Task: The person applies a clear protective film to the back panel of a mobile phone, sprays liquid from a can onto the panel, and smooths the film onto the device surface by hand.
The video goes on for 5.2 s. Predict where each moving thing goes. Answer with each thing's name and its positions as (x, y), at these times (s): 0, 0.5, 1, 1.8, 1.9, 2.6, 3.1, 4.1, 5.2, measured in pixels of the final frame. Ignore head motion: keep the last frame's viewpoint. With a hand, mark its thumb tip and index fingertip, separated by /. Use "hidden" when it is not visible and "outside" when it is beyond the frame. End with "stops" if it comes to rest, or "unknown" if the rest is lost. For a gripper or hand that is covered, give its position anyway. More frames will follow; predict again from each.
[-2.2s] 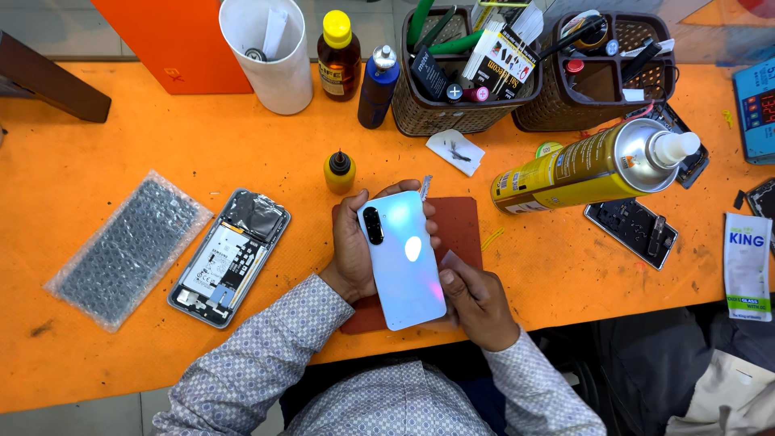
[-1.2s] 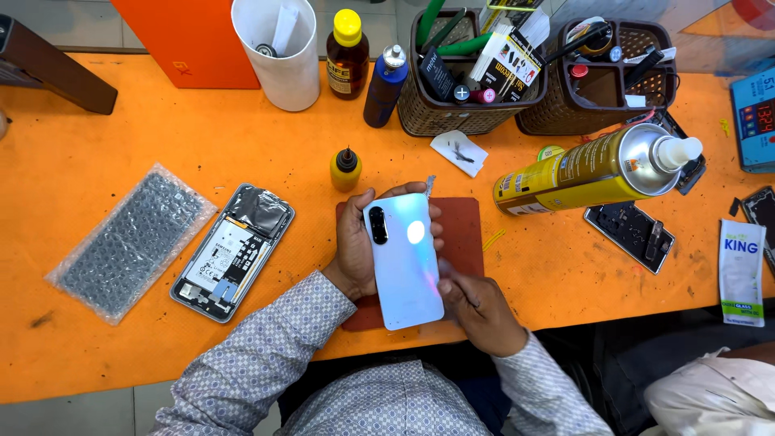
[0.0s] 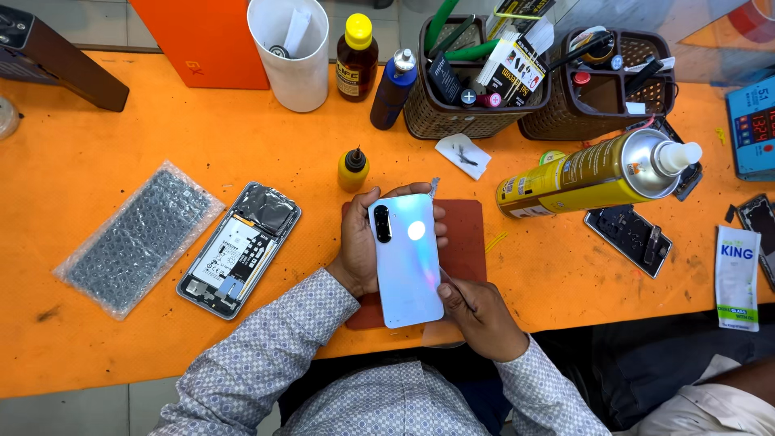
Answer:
clear plastic film: (455, 294) (455, 284) (458, 275) (458, 267) (455, 269) (467, 253) (463, 240) (463, 244) (462, 250)
left hand: (376, 189)/(431, 190) (374, 188)/(429, 189) (375, 187)/(430, 189) (371, 184)/(425, 184) (372, 184)/(427, 185) (363, 180)/(420, 177) (371, 185)/(427, 183) stops
right hand: (443, 279)/(438, 286) (442, 277)/(433, 278) (442, 272)/(432, 265) (442, 265)/(434, 251) (439, 266)/(430, 257) (457, 265)/(449, 267) (448, 265)/(446, 266) (442, 264)/(441, 267) (443, 271)/(442, 271)

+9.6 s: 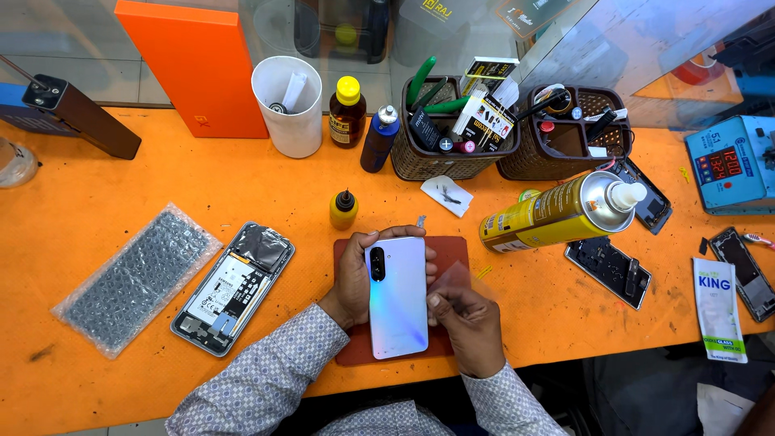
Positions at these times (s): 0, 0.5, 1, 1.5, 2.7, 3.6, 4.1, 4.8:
clear plastic film: (460, 292) (457, 288) (466, 287) (467, 285) (471, 283) stops

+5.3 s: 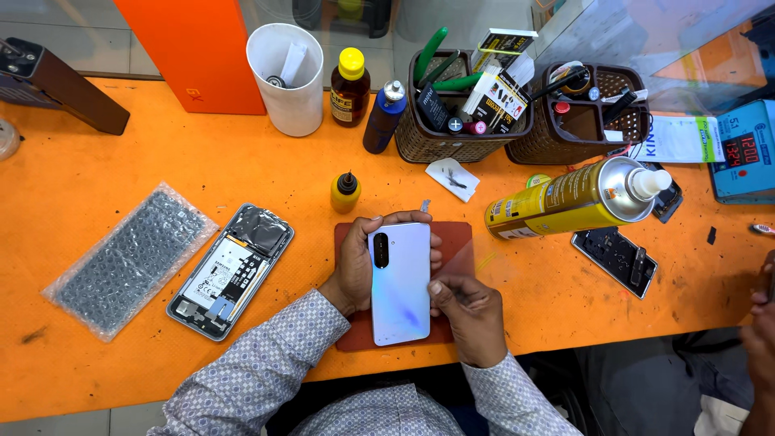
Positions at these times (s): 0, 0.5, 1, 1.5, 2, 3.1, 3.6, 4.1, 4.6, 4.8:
clear plastic film: (472, 266) (472, 266) (470, 267) (471, 273) (472, 265) (477, 247) (479, 248) (480, 254) (481, 247) (480, 244)
left hand: (377, 215)/(427, 218) (379, 216)/(429, 220) (377, 216)/(427, 219) (379, 217)/(429, 221) (381, 217)/(430, 223) (382, 216)/(433, 223) (384, 215)/(433, 226) (387, 221)/(435, 230) stops
right hand: (434, 285)/(430, 287) (435, 287)/(432, 287) (433, 290)/(429, 291) (434, 286)/(431, 287) (436, 278)/(433, 280) (437, 258)/(433, 259) (440, 260)/(435, 259) (439, 264)/(435, 264) (440, 257)/(436, 256) (441, 253)/(436, 253)

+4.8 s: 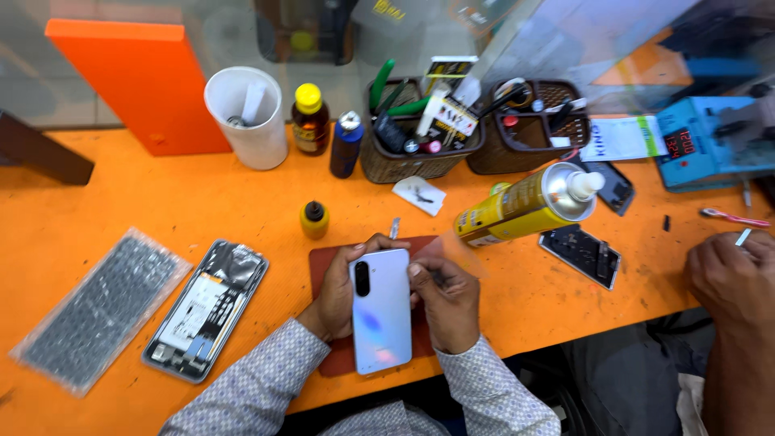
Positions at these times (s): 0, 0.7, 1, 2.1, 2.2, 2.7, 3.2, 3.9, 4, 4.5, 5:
light blue smartphone: (381, 311) (382, 312) (376, 306) (373, 309) (374, 309) (378, 312) (387, 328) (399, 339) (398, 342) (394, 357) (389, 350)
clear plastic film: (451, 257) (439, 228) (424, 218) (424, 219) (425, 218) (428, 222) (446, 236) (469, 282) (469, 288) (462, 283) (454, 266)
yellow spray can: (526, 206) (526, 206) (523, 238) (528, 304) (546, 264) (531, 227) stops
left hand: (361, 242)/(405, 250) (350, 235)/(405, 239) (342, 234)/(401, 231) (337, 236)/(396, 230) (338, 237)/(396, 231) (341, 239)/(401, 237) (353, 249)/(406, 252) (370, 286)/(422, 296) (368, 285)/(423, 295) (370, 285)/(424, 293) (362, 271)/(419, 279)
right hand: (414, 269)/(410, 270) (521, 225)/(618, 214) (506, 227)/(586, 186) (505, 289)/(573, 252) (520, 259)/(609, 236) (463, 279)/(475, 255) (428, 266)/(427, 258) (434, 315)/(432, 312) (434, 317)/(432, 317) (429, 306)/(424, 309) (424, 289)/(419, 288)

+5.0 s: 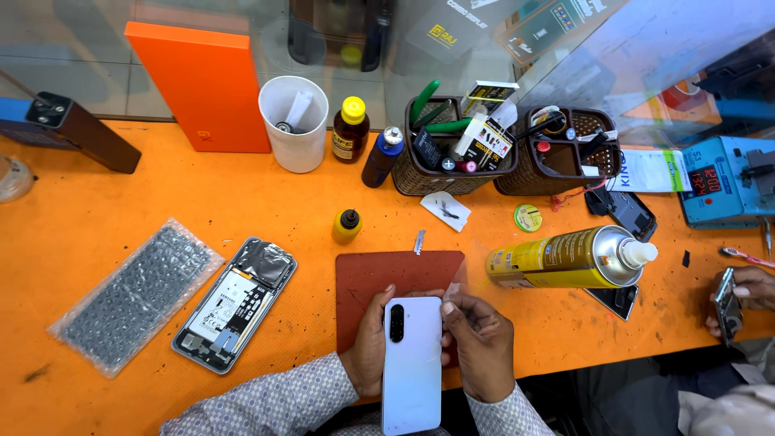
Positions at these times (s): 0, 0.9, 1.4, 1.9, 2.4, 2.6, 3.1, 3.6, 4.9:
light blue smartphone: (412, 365) (402, 318) (400, 318) (401, 318) (398, 318) (398, 321) (396, 324) (399, 328) (399, 330)
clear plastic film: (481, 285) (476, 238) (459, 246) (446, 253) (461, 246) (469, 241) (459, 249) (451, 251) (460, 256)
left hand: (390, 283)/(445, 295) (386, 248)/(432, 265) (386, 247)/(433, 265) (387, 248)/(433, 263) (385, 247)/(427, 269) (385, 249)/(430, 272) (394, 251)/(427, 274) (389, 252)/(434, 273) (401, 252)/(443, 285)
right hand: (448, 305)/(443, 304) (441, 267)/(436, 264) (437, 260)/(431, 253) (435, 264)/(431, 257) (438, 264)/(431, 258) (442, 268)/(436, 263) (440, 274)/(434, 268) (440, 276)/(432, 267) (444, 285)/(439, 277)

